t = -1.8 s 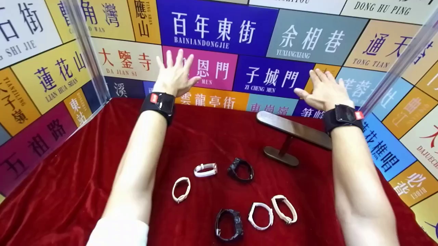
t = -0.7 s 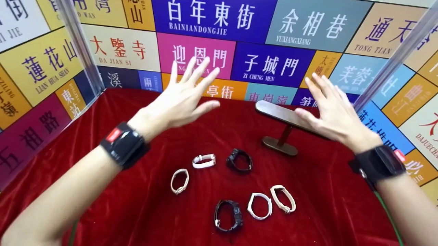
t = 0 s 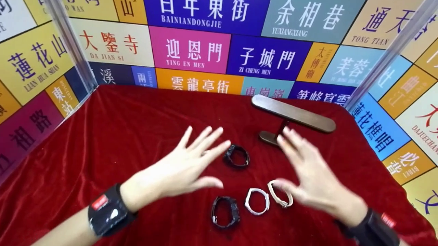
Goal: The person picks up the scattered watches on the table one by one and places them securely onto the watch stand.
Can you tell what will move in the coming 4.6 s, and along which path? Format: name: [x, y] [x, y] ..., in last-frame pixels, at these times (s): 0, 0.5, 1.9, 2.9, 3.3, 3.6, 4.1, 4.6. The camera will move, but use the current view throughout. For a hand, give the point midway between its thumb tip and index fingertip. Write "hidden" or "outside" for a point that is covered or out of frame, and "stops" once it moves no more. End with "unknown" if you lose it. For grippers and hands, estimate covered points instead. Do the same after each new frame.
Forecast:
fitness band with pale gray strap: [257, 202] [257, 202] [299, 160] [345, 124] [337, 123] [331, 124] [323, 121] [298, 113]
left hand: [231, 159] [237, 205] [251, 156] [269, 95] [270, 99] stops
right hand: [280, 156] [261, 196] [298, 156] [342, 120] [334, 119] [329, 121] [322, 118] [299, 111]

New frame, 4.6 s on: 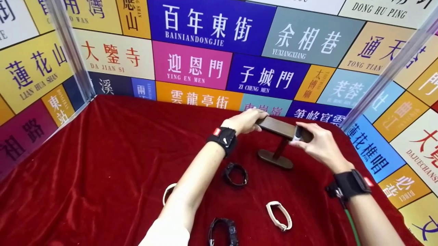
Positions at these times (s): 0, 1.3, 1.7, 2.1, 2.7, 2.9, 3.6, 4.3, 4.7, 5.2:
black sports watch: [235, 174] [235, 174] [235, 174] [230, 172] [235, 164] [245, 167] [254, 191] [250, 120] [247, 106] [259, 119]
left hand: [270, 121] [265, 105] [239, 126] [228, 164] [226, 163] [227, 166] [257, 185] [256, 119] [252, 106] [264, 116]
right hand: [298, 131] [285, 119] [240, 142] [230, 163] [236, 161] [246, 165] [256, 189] [303, 140] [319, 136] [320, 141]

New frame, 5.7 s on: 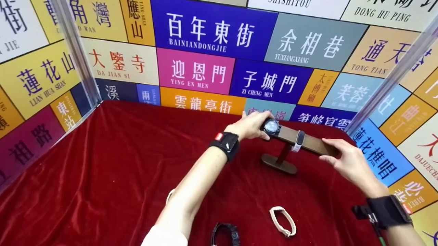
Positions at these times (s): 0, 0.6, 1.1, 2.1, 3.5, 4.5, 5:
black sports watch: [272, 128] [287, 134] stops
black sports watch: [225, 235] [225, 235] [225, 235] [225, 235] [254, 209] [283, 205] [344, 154]
left hand: [276, 126] [290, 132] [292, 132] [266, 204] [253, 205] [275, 201] [267, 125]
right hand: [324, 145] [325, 146] [325, 146] [310, 164] [292, 199] [286, 198] [343, 151]

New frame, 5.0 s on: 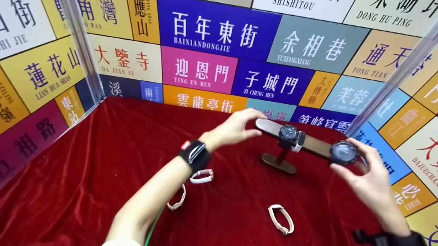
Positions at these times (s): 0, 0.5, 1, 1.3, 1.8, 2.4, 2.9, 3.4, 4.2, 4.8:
black sports watch: [343, 153] [337, 149] [327, 149] [319, 146] [312, 143] stops
cream watch with angular face: [281, 219] [281, 219] [281, 219] [281, 219] [281, 219] [281, 219] [281, 219] [281, 219] [276, 189] [280, 188]
left hand: [268, 124] [271, 121] [272, 122] [271, 123] [270, 123] [274, 128] [269, 142] [264, 189] [263, 186] [284, 183]
right hand: [342, 150] [337, 145] [326, 146] [318, 143] [312, 141] [320, 139] [305, 168] [279, 199] [276, 185] [286, 179]

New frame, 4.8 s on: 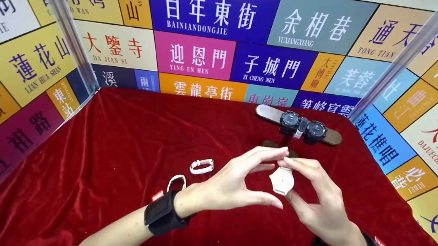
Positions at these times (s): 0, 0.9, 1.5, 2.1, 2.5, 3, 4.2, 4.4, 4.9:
cream watch with angular face: [282, 180] [278, 182] [282, 175] [280, 174] [286, 169] [337, 159] [334, 136] stops
left hand: [286, 175] [281, 179] [277, 173] [280, 169] [284, 162] [274, 116] [274, 109] stops
right hand: [288, 170] [284, 182] [297, 175] [289, 175] [293, 168] [346, 154] [341, 138] [346, 132] [334, 136]

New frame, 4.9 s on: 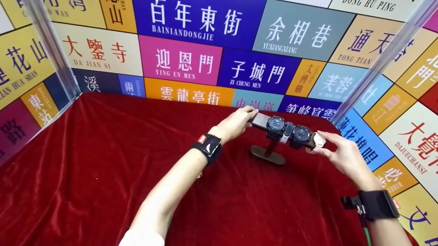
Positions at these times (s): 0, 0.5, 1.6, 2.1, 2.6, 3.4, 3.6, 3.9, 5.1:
white watch with round face: [190, 174] [190, 174] [190, 174] [197, 171] [211, 170] [242, 177] [246, 174] [250, 162] [246, 113]
left hand: [258, 114] [260, 115] [223, 123] [210, 168] [217, 168] [249, 174] [253, 171] [256, 158] [252, 113]
right hand: [318, 139] [312, 137] [322, 126] [293, 148] [265, 167] [251, 178] [253, 177] [268, 162] [325, 142]

